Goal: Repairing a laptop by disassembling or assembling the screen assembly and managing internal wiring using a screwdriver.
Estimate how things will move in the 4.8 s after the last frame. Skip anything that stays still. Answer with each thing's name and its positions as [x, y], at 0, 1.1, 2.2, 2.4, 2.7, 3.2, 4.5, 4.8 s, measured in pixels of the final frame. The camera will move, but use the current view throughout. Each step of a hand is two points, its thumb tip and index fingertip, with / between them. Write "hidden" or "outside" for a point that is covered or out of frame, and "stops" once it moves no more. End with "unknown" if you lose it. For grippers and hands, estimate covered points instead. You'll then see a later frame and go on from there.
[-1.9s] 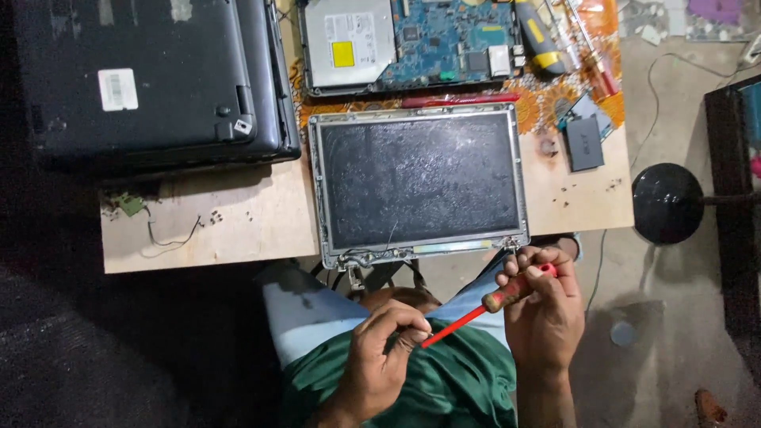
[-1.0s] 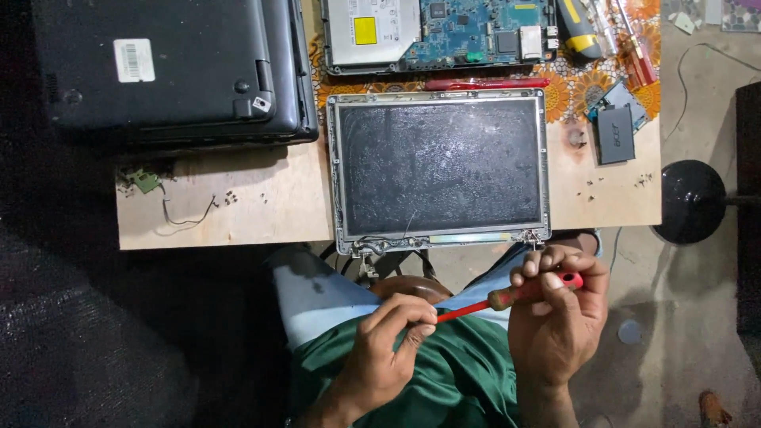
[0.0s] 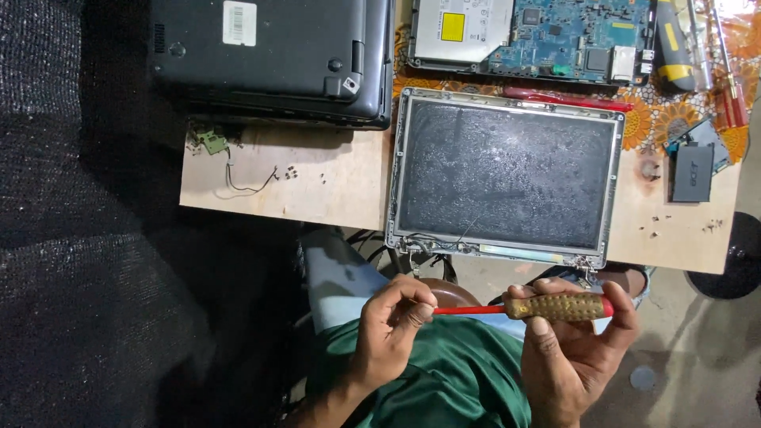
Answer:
red screwdriver with tan grip: [521, 308] [506, 312] [522, 305] [516, 304] [513, 304] [516, 306] [516, 291] [475, 276]
left hand: [431, 305]/[435, 306] [425, 316]/[432, 322] [381, 262]/[386, 259] [387, 246]/[391, 242] [390, 238]/[396, 232] [399, 237]/[406, 228] [397, 238]/[401, 230] [392, 250]/[397, 236]
right hand: [543, 324]/[609, 287] [524, 326]/[579, 281] [548, 314]/[609, 282] [541, 314]/[601, 281] [535, 315]/[594, 284] [535, 321]/[595, 287] [521, 310]/[605, 304] [471, 293]/[539, 300]

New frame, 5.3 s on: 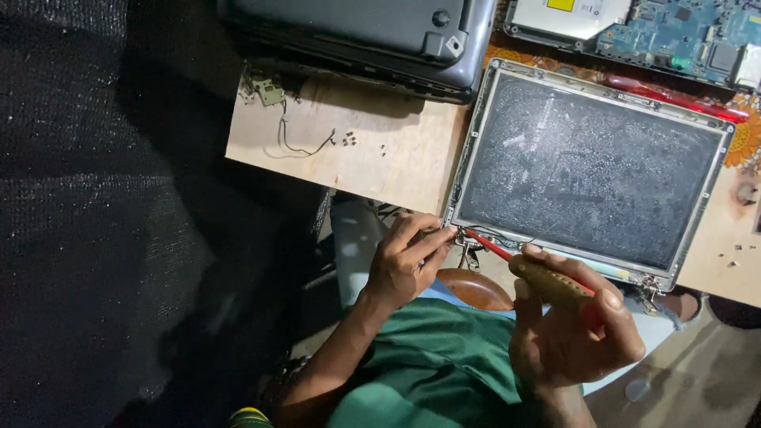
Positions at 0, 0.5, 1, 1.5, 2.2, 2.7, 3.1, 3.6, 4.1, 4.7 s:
red screwdriver with tan grip: [531, 272] [521, 269] [519, 270] [529, 269] [547, 273] [584, 292] [586, 298] stops
right hand: [520, 287]/[606, 304] [512, 280]/[590, 293] [514, 281]/[595, 297] [523, 284]/[615, 299] [544, 289]/[642, 305] [584, 311]/[696, 326] [583, 316]/[698, 328] [583, 317]/[693, 324] stops

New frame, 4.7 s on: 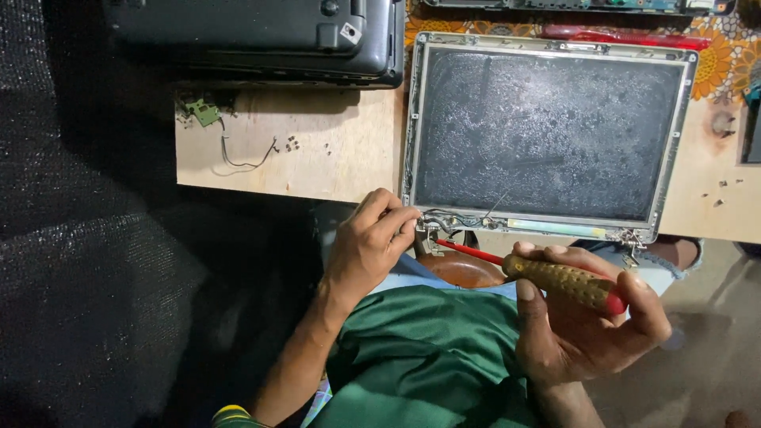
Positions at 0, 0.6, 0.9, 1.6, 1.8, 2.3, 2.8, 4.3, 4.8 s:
red screwdriver with tan grip: [526, 271] [533, 269] [519, 272] [462, 295] [455, 294] [435, 299] [440, 301] stops
left hand: [409, 219]/[416, 212] [410, 217]/[417, 209] [411, 218]/[413, 219] [405, 214]/[404, 223] stops
right hand: [526, 287]/[622, 283] [532, 286]/[630, 283] [514, 293]/[608, 299] [457, 319]/[508, 334] [450, 312]/[494, 338] [432, 317]/[458, 337] [432, 317]/[455, 325] [439, 346]/[453, 309] [438, 345]/[454, 311]

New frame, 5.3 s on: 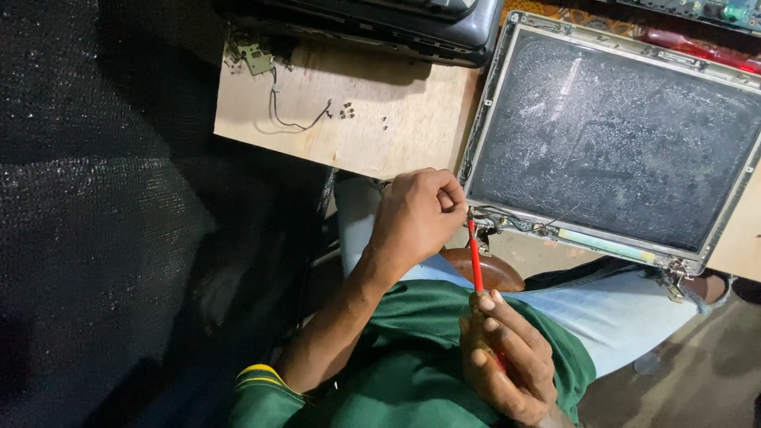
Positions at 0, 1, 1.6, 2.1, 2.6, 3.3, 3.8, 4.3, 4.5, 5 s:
red screwdriver with tan grip: [480, 300] [472, 299] [498, 299] [516, 294] [527, 259] [499, 240] [505, 241] [499, 238] [502, 242] [499, 253]
left hand: [456, 203]/[457, 210] [458, 203]/[458, 211] [457, 202]/[458, 210] [457, 201]/[459, 208] [455, 204]/[458, 209] [457, 221]/[465, 201] [497, 268]/[488, 214] [505, 261]/[506, 217] [512, 285]/[526, 212] [519, 293]/[544, 216]
right hand: [472, 349]/[497, 324] [448, 335]/[467, 341] [480, 327]/[514, 345] [517, 349]/[557, 331] [515, 256]/[579, 288] [504, 279]/[541, 252] [520, 288]/[569, 285] [513, 268]/[542, 252] [518, 251]/[547, 269] [497, 269]/[582, 288]

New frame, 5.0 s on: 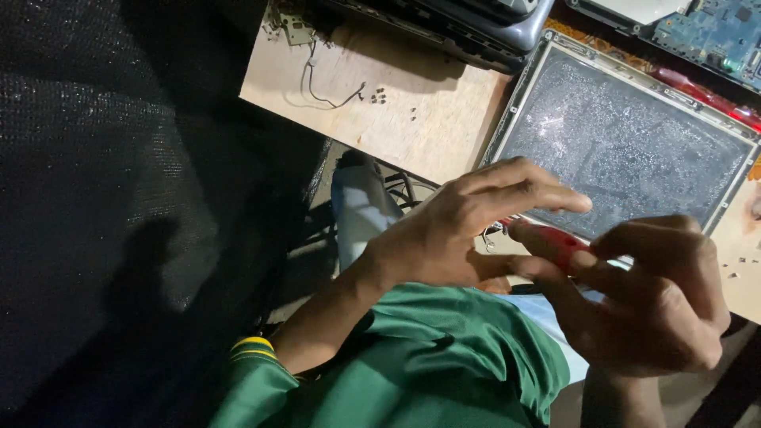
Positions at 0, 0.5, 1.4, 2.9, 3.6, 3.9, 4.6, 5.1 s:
red screwdriver with tan grip: [539, 239] [540, 237] [535, 238] [522, 234] [545, 254] [582, 277] [598, 277] [599, 273]
left hand: [547, 280]/[582, 210] [539, 278]/[569, 213] [532, 281]/[570, 212] [469, 199]/[470, 227] [440, 193]/[445, 202] [410, 132]/[412, 119] [439, 161]/[438, 162] [474, 192]/[477, 190]
right hand: [528, 257]/[625, 271] [541, 268]/[573, 251] [548, 250]/[583, 265] [538, 254]/[567, 271] [549, 278]/[605, 293] [598, 315]/[696, 353] [635, 314]/[724, 359] [634, 317]/[712, 350]

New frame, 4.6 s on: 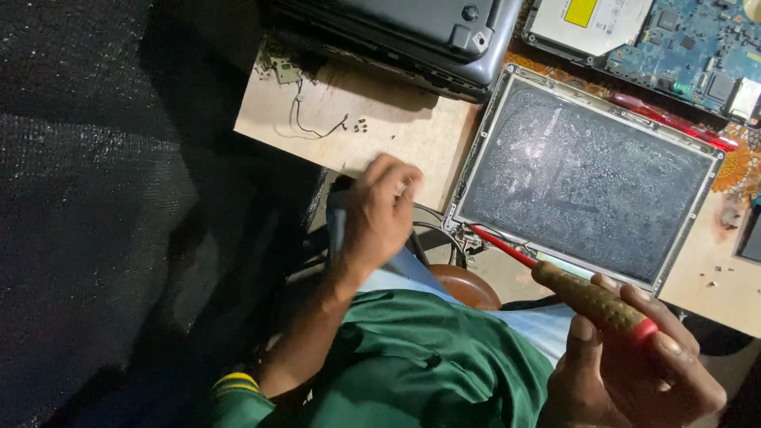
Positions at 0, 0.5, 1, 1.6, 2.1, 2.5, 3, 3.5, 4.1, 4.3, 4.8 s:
red screwdriver with tan grip: [556, 281] [558, 277] [555, 275] [555, 274] [559, 276] [560, 276] [560, 276] [560, 276] [541, 250] [533, 249] [525, 246]
left hand: [419, 181]/[418, 182] [452, 209]/[456, 207] [454, 207]/[457, 207] [455, 210]/[452, 210] [454, 209]/[452, 210] [457, 206]/[454, 207] [455, 204]/[457, 203] [455, 206]/[456, 207] [448, 207]/[461, 201] stops
right hand: [591, 313]/[665, 350] [591, 317]/[658, 343] [584, 317]/[658, 340] [582, 316]/[655, 341] [584, 314]/[658, 346] [586, 313]/[658, 339] [590, 311]/[662, 342] [587, 308]/[658, 341] [557, 278]/[611, 296] [550, 275]/[604, 290] [542, 275]/[595, 289]

